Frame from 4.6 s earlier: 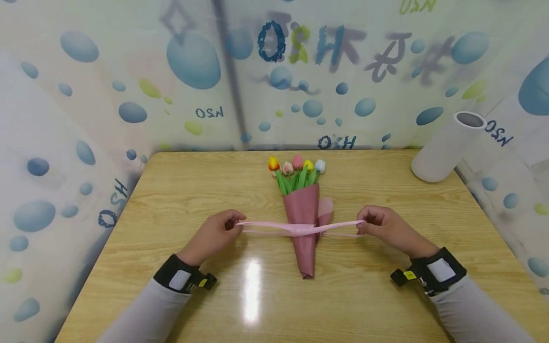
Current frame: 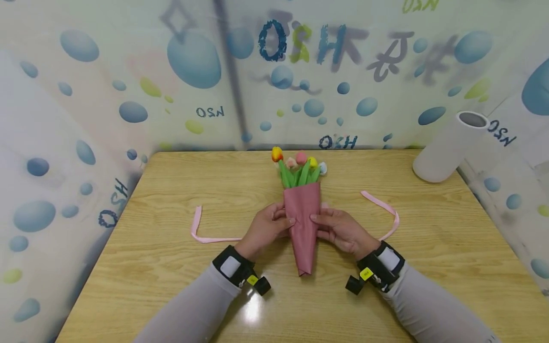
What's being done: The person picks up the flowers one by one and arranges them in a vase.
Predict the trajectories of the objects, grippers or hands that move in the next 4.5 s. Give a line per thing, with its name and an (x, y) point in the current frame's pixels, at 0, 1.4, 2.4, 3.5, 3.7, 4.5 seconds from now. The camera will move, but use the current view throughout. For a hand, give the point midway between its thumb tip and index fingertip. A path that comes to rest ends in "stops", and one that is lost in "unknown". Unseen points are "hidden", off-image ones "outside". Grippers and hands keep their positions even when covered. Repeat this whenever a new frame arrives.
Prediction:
pink wrapping paper: (304, 223) (305, 209) (293, 215) (300, 219) (304, 216) (307, 223)
bunch of colorful tulips: (299, 174) (298, 154) (303, 170) (299, 174) stops
pale pink tulip: (293, 178) (292, 160) (295, 175) stops
left hand: (289, 212) (289, 205) (249, 215) (301, 217) (324, 235) (331, 267)
right hand: (305, 215) (310, 200) (311, 206) (344, 188) (360, 182) (347, 235)

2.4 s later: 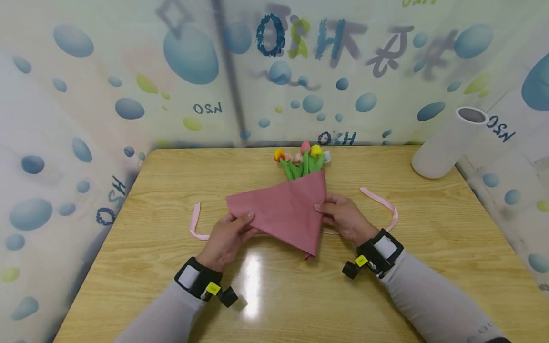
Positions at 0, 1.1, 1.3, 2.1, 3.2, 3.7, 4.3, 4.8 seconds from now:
pink wrapping paper: (292, 212) (299, 217) (303, 213) (305, 220) (307, 224) (304, 213) (303, 208) (303, 207)
left hand: (247, 212) (300, 214) (323, 232) (330, 264) (284, 232) (271, 224) (271, 217) (262, 206)
right hand: (310, 203) (343, 185) (359, 179) (346, 232) (334, 242) (333, 227) (333, 218) (337, 199)

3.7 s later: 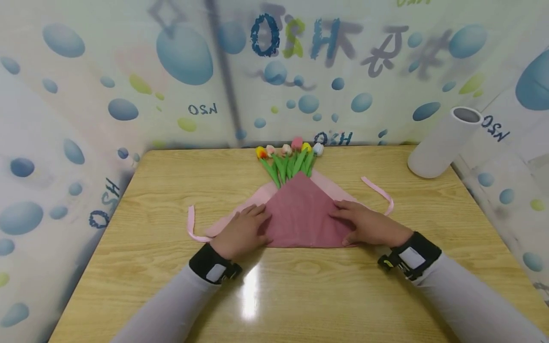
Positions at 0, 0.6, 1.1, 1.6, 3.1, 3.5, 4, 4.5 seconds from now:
pink ribbon: (199, 238) (198, 236) (193, 233) (193, 233) (193, 233) (193, 235) (192, 232) (190, 222)
pink wrapping paper: (300, 214) (299, 209) (299, 208) (304, 208) (302, 240) (301, 239) (300, 233) (295, 227)
left hand: (267, 225) (267, 219) (258, 207) (253, 214) (259, 244) (258, 243) (258, 233) (255, 226)
right hand: (330, 227) (330, 218) (334, 199) (346, 201) (344, 235) (340, 231) (336, 220) (331, 214)

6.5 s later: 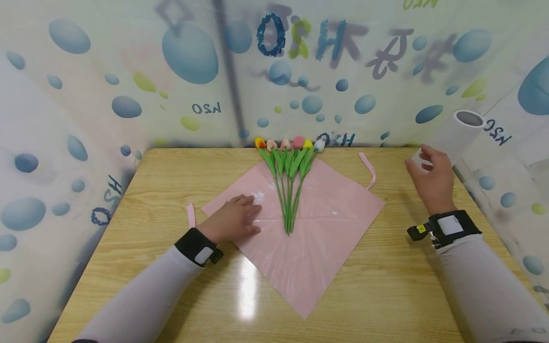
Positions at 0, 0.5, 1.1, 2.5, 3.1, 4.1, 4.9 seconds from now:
pink wrapping paper: (295, 221) (295, 221) (295, 221) (295, 221) (293, 222) (285, 223) (279, 225)
bunch of colorful tulips: (289, 169) (289, 169) (289, 169) (289, 169) (288, 170) (281, 171) (276, 172)
white ceramic vase: (447, 145) (447, 145) (446, 146) hidden (440, 151) (427, 158) (410, 169)
pale pink tulip: (280, 171) (280, 171) (280, 171) (280, 171) (279, 173) (273, 174) (268, 174)
left hand: (255, 218) (254, 218) (255, 218) (255, 219) (252, 219) (246, 221) (242, 220)
right hand: (411, 152) (453, 143) (450, 146) unknown

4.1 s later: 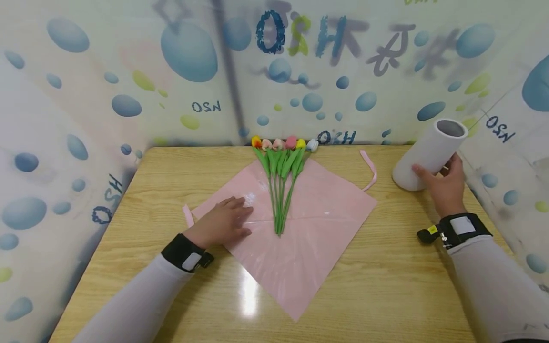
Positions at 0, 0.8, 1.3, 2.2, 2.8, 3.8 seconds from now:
pink ribbon: (188, 216) (183, 219) (182, 219) (174, 222) (169, 225) (367, 165)
pink wrapping paper: (285, 222) (279, 223) (278, 224) (267, 227) (259, 230) (250, 230)
bunch of colorful tulips: (281, 170) (276, 170) (276, 171) (270, 173) (265, 174) (256, 175)
white ceramic vase: (429, 156) (411, 167) (404, 171) (389, 179) (383, 183) (373, 193)
pale pink tulip: (273, 172) (268, 173) (267, 174) (262, 176) (258, 177) (247, 177)
right hand: (426, 155) (410, 167) (402, 171) (385, 179) (379, 183) (370, 194)

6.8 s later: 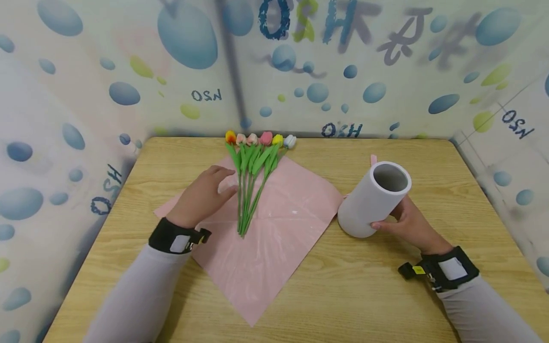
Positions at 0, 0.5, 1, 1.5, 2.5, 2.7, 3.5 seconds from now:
pale pink tulip: (244, 170) (244, 170) (244, 169) (245, 170) (249, 163) (249, 154) (244, 146)
left hand: (231, 181) (242, 171) (241, 176) (238, 181) (243, 173) (244, 168) (245, 156)

